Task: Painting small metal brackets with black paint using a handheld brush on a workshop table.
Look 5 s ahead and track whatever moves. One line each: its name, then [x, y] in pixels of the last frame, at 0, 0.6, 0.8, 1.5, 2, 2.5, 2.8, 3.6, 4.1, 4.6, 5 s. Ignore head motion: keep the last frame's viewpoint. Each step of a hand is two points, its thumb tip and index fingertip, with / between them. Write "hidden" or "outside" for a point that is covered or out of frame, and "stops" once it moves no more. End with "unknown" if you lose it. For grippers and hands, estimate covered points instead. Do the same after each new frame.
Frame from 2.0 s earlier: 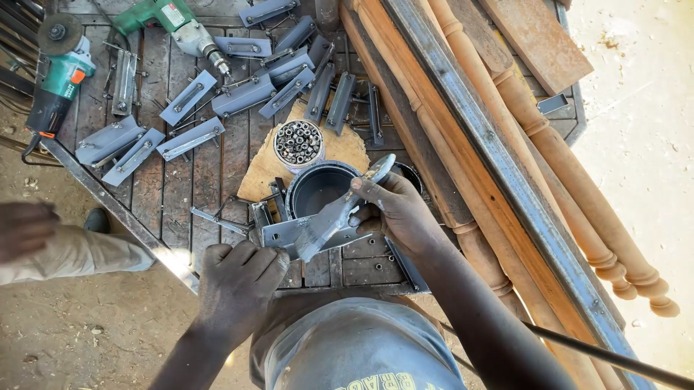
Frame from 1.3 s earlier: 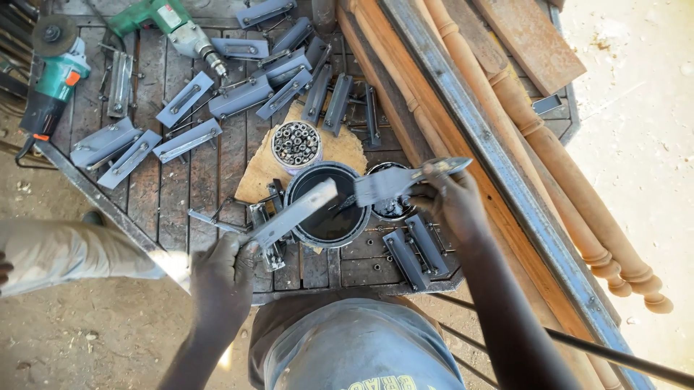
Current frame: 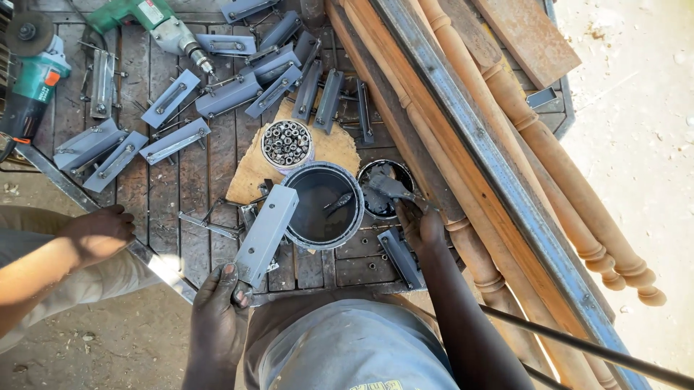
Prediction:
gray metal angle bracket: [266, 235] [213, 228] [191, 248] [136, 292] [140, 285] [153, 262] [194, 252] [247, 232] [255, 238] [272, 244] [292, 266]
metal strip with two bolts: hidden hidden hidden hidden [223, 230] [183, 245] [206, 249] [267, 237] [277, 243] [271, 244] [295, 266]
left hand: [231, 271]/[233, 272] [184, 267]/[189, 270] [164, 289]/[170, 296] [116, 335]/[120, 336] [121, 329]/[125, 334] [158, 312]/[161, 314] [197, 302]/[199, 303] [248, 285]/[252, 285] [253, 291]/[260, 289] [268, 297]/[273, 290] [279, 303]/[278, 307]
right hand: [417, 200]/[411, 198] [332, 261]/[335, 274] [276, 288]/[283, 271] [188, 248]/[188, 234] [210, 220]/[217, 216] [185, 238]/[186, 249] [210, 245]/[209, 253] [269, 234]/[276, 250] [278, 237]/[287, 250] [270, 251]/[308, 239] [289, 226]/[282, 209]

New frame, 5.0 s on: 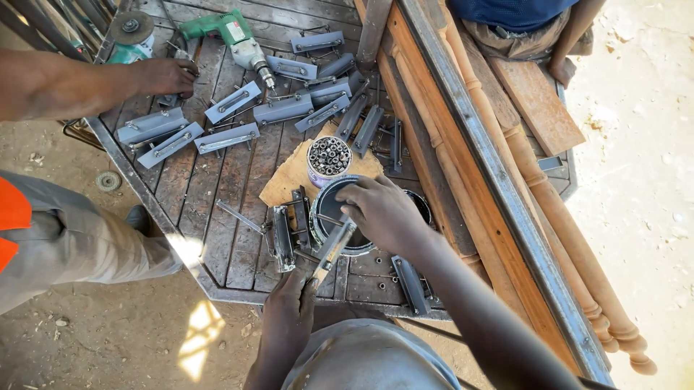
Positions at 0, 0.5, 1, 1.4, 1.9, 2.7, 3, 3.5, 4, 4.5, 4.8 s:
gray metal angle bracket: [333, 250] [315, 291] [287, 278] [296, 212] [280, 213] [275, 235] [276, 241] [268, 250] [278, 244] [272, 272] [289, 266]
metal strip with two bolts: [335, 250] [317, 292] [284, 281] [287, 212] [292, 213] hidden hidden hidden hidden hidden hidden
left hand: [311, 284]/[309, 289] [267, 279]/[274, 256] [257, 225]/[270, 224] [237, 183]/[239, 185] [284, 243]/[298, 237] [284, 265]/[283, 255] [285, 273]/[285, 259] [281, 274]/[298, 269] [293, 278]/[295, 268] [270, 305]/[268, 288] [284, 297]/[287, 265]
right hand: [343, 210]/[336, 196] [345, 249]/[291, 263] [327, 291]/[296, 238] [313, 241]/[322, 193] [275, 215]/[286, 204] [275, 249]/[272, 249] [273, 257]/[273, 261] [271, 263]/[269, 266] [283, 260]/[283, 262] [403, 219]/[403, 230] [433, 228]/[432, 225]

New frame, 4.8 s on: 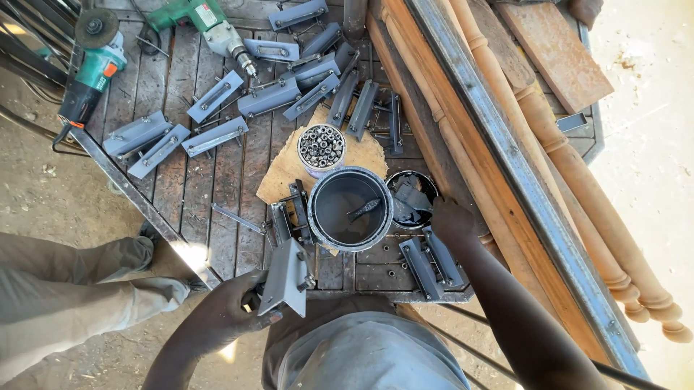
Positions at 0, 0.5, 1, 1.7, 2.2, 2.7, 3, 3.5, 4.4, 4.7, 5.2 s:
paintbrush: [419, 203] [459, 194] [454, 213] [411, 194] [405, 195] [441, 174] [430, 209] [406, 221] [413, 205] [404, 211] [404, 214]
gray metal angle bracket: [285, 278] [299, 247] [309, 232] [313, 234] [309, 231] [298, 198] [302, 218] [304, 226] [293, 218] stops
metal strip with two bolts: hidden [308, 245] [319, 230] [322, 231] [318, 229] [302, 222] [306, 232] [314, 238] [299, 234] [301, 238] [304, 239]
left hand: [280, 315]/[285, 276] [273, 277]/[285, 244] [282, 258]/[301, 235] [283, 261]/[301, 233] [287, 256]/[304, 242] [270, 203]/[327, 232] [269, 221]/[327, 240] [280, 222]/[341, 234] [264, 223]/[333, 229] [261, 230]/[329, 242] [266, 228]/[341, 239]
right hand: [441, 212]/[440, 207] [447, 194]/[448, 191] [475, 178]/[457, 193] [432, 167]/[431, 181] [426, 165]/[423, 176] [443, 182]/[447, 177] [430, 217]/[425, 215] [410, 225]/[403, 218] [421, 202]/[419, 201] [416, 198]/[412, 212] [416, 203]/[415, 204]

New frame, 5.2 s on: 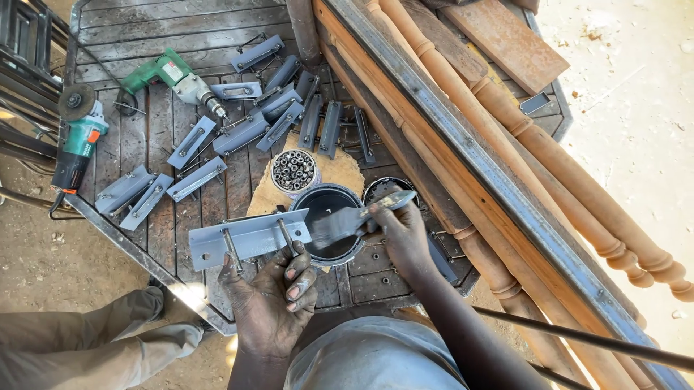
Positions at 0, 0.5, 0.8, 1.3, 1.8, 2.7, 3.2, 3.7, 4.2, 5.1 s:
paintbrush: [358, 219] [382, 210] [407, 200] [394, 211] stops
gray metal angle bracket: [249, 239] [249, 243] [263, 254] [231, 290] [214, 323] [192, 338] [225, 315] [260, 287] [270, 238] [289, 226]
metal strip with two bolts: [265, 259] [263, 261] [282, 277] [251, 312] [233, 346] [178, 361] [214, 333] [244, 302] [250, 252] [268, 239]
thin flat metal strip: [221, 250] [221, 250] [221, 250] [221, 250] [221, 250] [185, 250] [253, 266] [293, 259] [301, 215] [316, 212]
left hand: [228, 254]/[301, 253] [230, 255]/[288, 265] [267, 268]/[304, 289] [244, 308]/[266, 333] [226, 340]/[249, 360] [200, 376]/[167, 366] [239, 360]/[198, 333] [258, 328]/[225, 296] [261, 272]/[231, 242] [280, 258]/[254, 217]
right hand: [372, 206]/[371, 208] [394, 201]/[393, 203] [420, 196]/[416, 198] [415, 221]/[410, 221] [330, 286]/[336, 296] [196, 253]/[209, 262] [263, 274]/[270, 291] [296, 262]/[293, 271] [309, 222]/[302, 234] [323, 214]/[314, 228]

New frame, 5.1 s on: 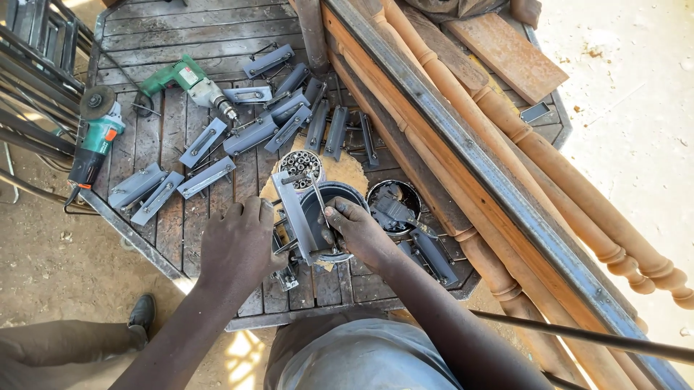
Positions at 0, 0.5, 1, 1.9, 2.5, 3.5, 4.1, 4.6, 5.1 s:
gray metal angle bracket: [295, 217] [303, 222] [303, 223] [310, 233] [318, 242] [166, 145] [179, 137] stops
metal strip with two bolts: [274, 229] [281, 228] [279, 228] [284, 240] [290, 252] hidden hidden hidden hidden
thin flat metal strip: [321, 204] [311, 211] [306, 220] [309, 231] [319, 240] [166, 142] [181, 139] stops
worn metal angle bracket: [284, 269] [284, 269] [284, 269] [284, 269] [284, 269] [284, 269] [284, 269] [274, 253] [266, 280]
left hand: [285, 247]/[262, 207] [288, 256]/[266, 213] [294, 255]/[268, 215] [296, 273]/[274, 220] [310, 280]/[276, 231] [235, 278]/[228, 280] [234, 265]/[230, 267] [281, 255]/[268, 245] [249, 273]/[264, 282]
right hand: [327, 206]/[318, 219] [322, 208]/[320, 217] [309, 224]/[327, 218] [306, 244]/[304, 224] [311, 248]/[325, 223] [172, 153]/[156, 129] [163, 149]/[156, 126] [270, 253]/[278, 229] [265, 268]/[271, 257]

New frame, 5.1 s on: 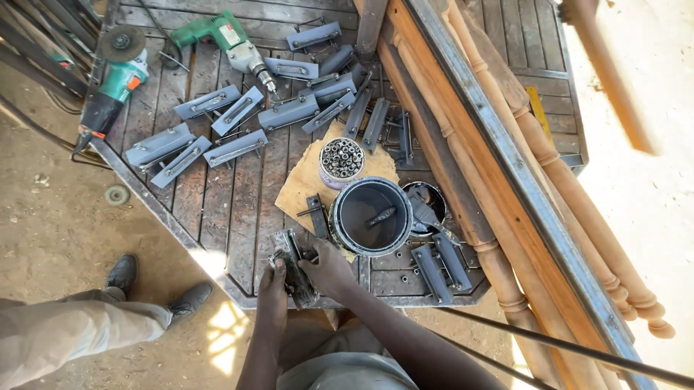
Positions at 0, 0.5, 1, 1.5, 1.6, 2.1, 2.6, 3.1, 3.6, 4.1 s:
worn metal angle bracket: [295, 269] [247, 248] [255, 231] [258, 236] [243, 249] [246, 260] [296, 228] [289, 212] [327, 196] [351, 213]
left hand: [280, 261]/[292, 271] [237, 233]/[239, 250] [253, 243]/[262, 247] [253, 248]/[257, 248] [233, 264]/[232, 262] [228, 256]/[236, 267] [279, 247]/[285, 246] [257, 247]/[263, 257] [300, 220]/[300, 229] [327, 226]/[328, 230]
right hand: [302, 259]/[305, 248] [281, 239]/[277, 229] [258, 256]/[268, 240] [258, 270]/[260, 253] [249, 270]/[249, 256] [268, 251]/[281, 230] [282, 219]/[290, 202] [316, 197]/[312, 186] [374, 180]/[360, 165] [431, 188]/[416, 184]

